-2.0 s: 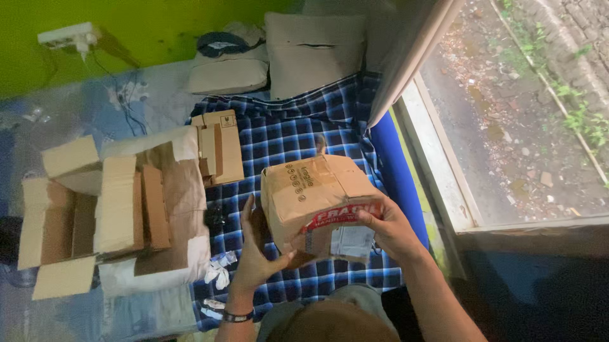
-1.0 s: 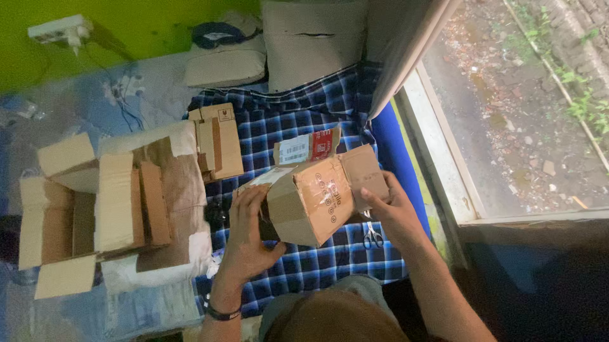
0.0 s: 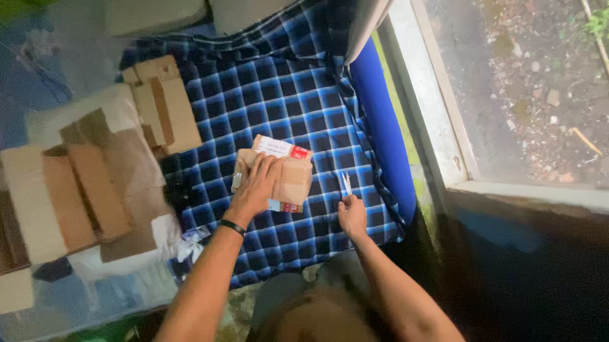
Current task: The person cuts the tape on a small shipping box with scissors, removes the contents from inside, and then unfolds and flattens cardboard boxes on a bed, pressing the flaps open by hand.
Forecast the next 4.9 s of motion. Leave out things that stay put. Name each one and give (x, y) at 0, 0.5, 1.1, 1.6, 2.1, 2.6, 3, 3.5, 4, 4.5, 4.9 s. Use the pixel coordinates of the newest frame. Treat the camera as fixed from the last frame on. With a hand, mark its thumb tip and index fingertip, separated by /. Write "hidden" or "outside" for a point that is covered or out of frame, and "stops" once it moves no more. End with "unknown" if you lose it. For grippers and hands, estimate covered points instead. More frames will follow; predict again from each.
small cardboard box with red fragile tape: (279, 177) (302, 167) (296, 183) (282, 207) (282, 220) (277, 223) (282, 230) (303, 247) (287, 306) (294, 305) (296, 287)
black-handled scissors: (347, 190) (351, 191) (355, 206) (372, 213) (367, 207) (358, 221) (369, 228) (363, 230) (353, 229) (347, 250) (351, 260)
left hand: (265, 193)/(282, 159) (295, 181)/(311, 147) (295, 199)/(302, 159) (281, 245)/(270, 184) (277, 264)/(278, 201) (261, 265)/(286, 204) (258, 272)/(299, 207) (281, 278)/(310, 213) (242, 308)/(301, 221) (261, 281)/(301, 246) (292, 246)/(307, 224)
right hand: (340, 202)/(345, 197) (348, 199)/(359, 195) (355, 208)/(356, 199) (373, 218)/(370, 179) (372, 212)/(366, 218) (358, 225)/(366, 183) (371, 229)/(360, 190) (369, 239)/(361, 229) (360, 267)/(339, 239) (358, 268)/(349, 256) (354, 278)/(361, 275)

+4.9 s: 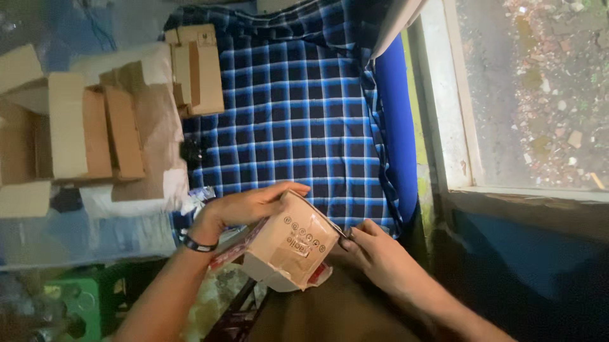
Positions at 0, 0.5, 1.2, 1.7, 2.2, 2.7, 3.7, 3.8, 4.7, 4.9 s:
small cardboard box with red fragile tape: (288, 243) (295, 248) (291, 249) (290, 251) (292, 251) (294, 250) (292, 251) (293, 252) (297, 256) (298, 256)
black-handled scissors: (343, 234) (347, 239) (354, 252) (352, 249) (352, 249) (351, 248) (355, 247) (354, 248) (353, 251) (359, 250)
left hand: (293, 202)/(309, 192) (308, 201)/(306, 209) (299, 201)/(299, 211) (301, 202)/(303, 209) (304, 203)/(304, 210) (303, 205)/(305, 208) (310, 203)/(307, 210) (311, 204)/(308, 212) (310, 211)/(303, 217) (317, 210)/(308, 213)
right hand: (344, 246)/(350, 247) (348, 253)/(344, 245) (371, 277)/(354, 252) (350, 273)/(350, 251) (342, 269)/(352, 254) (340, 263)/(352, 251) (344, 262)/(355, 260) (342, 262)/(355, 262) (342, 266)/(365, 266) (348, 264)/(369, 269)

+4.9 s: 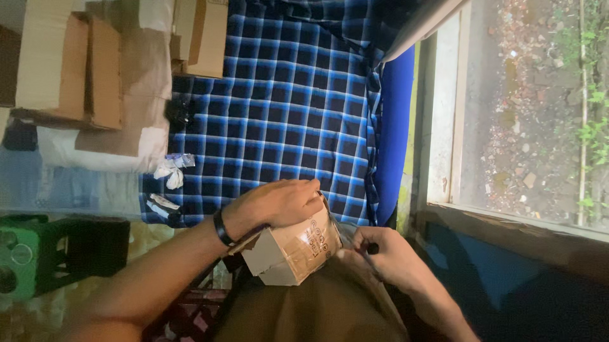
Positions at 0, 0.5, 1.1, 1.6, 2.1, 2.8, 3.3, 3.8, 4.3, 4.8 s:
small cardboard box with red fragile tape: (292, 242) (292, 245) (286, 245) (266, 234) (296, 210) (281, 190) (293, 164) (278, 165) (278, 167) (272, 159)
black-handled scissors: (352, 244) (366, 240) (370, 204) (326, 205) (336, 226) (336, 226) (336, 226) (336, 226) (332, 212) (330, 204)
left hand: (319, 200)/(307, 202) (320, 205)/(311, 208) (310, 209)/(302, 205) (269, 194)/(272, 189) (271, 216)/(281, 209) (270, 190)/(250, 189) (268, 184)/(262, 180) (229, 168)/(235, 158) (218, 158)/(225, 157) (208, 147)/(216, 151)
right hand: (342, 256)/(361, 263) (371, 237)/(370, 246) (354, 219)/(371, 215) (321, 216)/(322, 214) (346, 153)/(319, 152) (322, 168)/(326, 156) (323, 176)/(342, 167) (338, 182)/(333, 175) (325, 219)/(323, 198) (328, 213)/(332, 208)

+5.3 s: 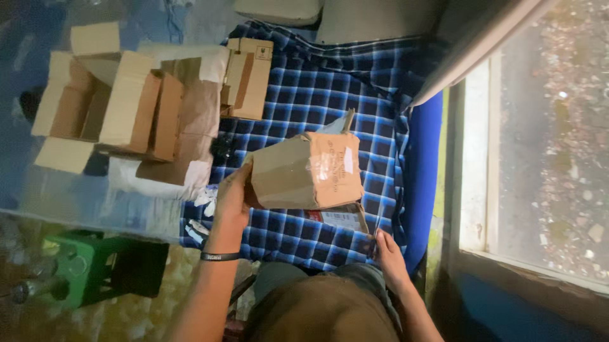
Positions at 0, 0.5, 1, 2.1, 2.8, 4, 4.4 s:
small cardboard box with red fragile tape: (306, 172) (305, 173) (302, 177) (311, 179) (304, 179) (308, 194) (300, 173)
black-handled scissors: (374, 244) (390, 236) (348, 254) (340, 239) (343, 232) (339, 252) (393, 232)
left hand: (246, 164)/(258, 161) (243, 157)/(257, 156) (243, 161)/(252, 166) (260, 165)/(269, 170) (254, 165)/(260, 167) (256, 167)/(264, 174) (248, 158)/(258, 162)
right hand: (379, 234)/(372, 229) (409, 229)/(386, 216) (357, 273)/(346, 262) (352, 239)/(331, 233) (350, 229)/(329, 233) (335, 249)/(322, 253) (357, 249)/(358, 239)

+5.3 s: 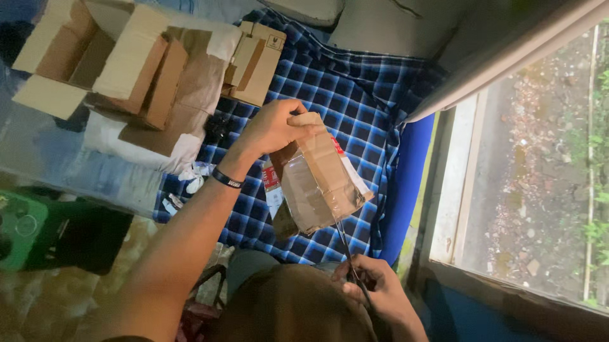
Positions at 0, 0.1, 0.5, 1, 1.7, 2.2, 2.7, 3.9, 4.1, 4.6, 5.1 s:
small cardboard box with red fragile tape: (316, 178) (317, 177) (317, 185) (319, 191) (318, 194) (318, 203) (314, 211) (315, 220) (314, 221) (309, 225) (309, 220)
black-handled scissors: (348, 256) (348, 257) (342, 253) (341, 251) (344, 258) (341, 256) (338, 259) (336, 254) (334, 253) (340, 252) (329, 250)
left hand: (319, 130)/(303, 126) (318, 131)/(304, 123) (327, 141)/(315, 129) (338, 148)/(326, 135) (341, 151)/(328, 141) (343, 163)/(330, 153) (338, 167)/(327, 158) (337, 180)/(331, 169) (338, 182)/(331, 169) (340, 191)/(332, 175) (336, 182)/(326, 174)
right hand: (344, 287)/(341, 280) (344, 289)/(343, 282) (334, 275)/(335, 272) (333, 273)/(333, 270) (331, 269)/(337, 270) (330, 264)/(331, 272) (327, 264)/(324, 269) (332, 259)/(326, 269) (326, 262)/(324, 273) (331, 259)/(332, 268) (321, 258)/(322, 263)

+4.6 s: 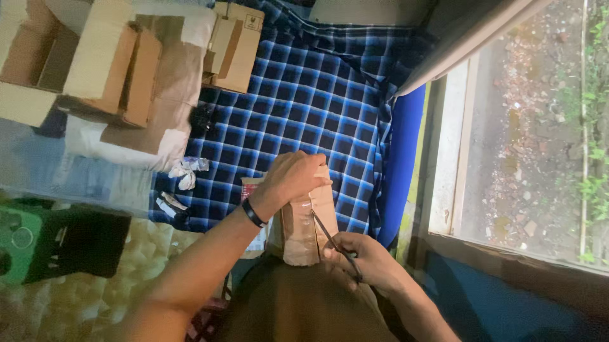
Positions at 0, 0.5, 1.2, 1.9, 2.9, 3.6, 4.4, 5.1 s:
small cardboard box with red fragile tape: (300, 219) (300, 213) (305, 215) (308, 218) (303, 224) (300, 225) (291, 205) (295, 191)
black-handled scissors: (333, 243) (323, 241) (330, 231) (329, 228) (331, 227) (354, 237) hidden hidden
left hand: (329, 181)/(320, 165) (324, 172)/(314, 164) (332, 166)/(324, 165) (335, 167)/(327, 171) (335, 171)/(331, 185) (316, 199)/(331, 160) (249, 182)/(260, 140) (254, 148)/(258, 117)
right hand: (325, 252)/(327, 260) (315, 250)/(317, 255) (323, 241)/(325, 248) (321, 236)/(324, 242) (321, 228)/(325, 238) (355, 243)/(354, 233) (327, 240)/(329, 241) (318, 243)/(320, 242)

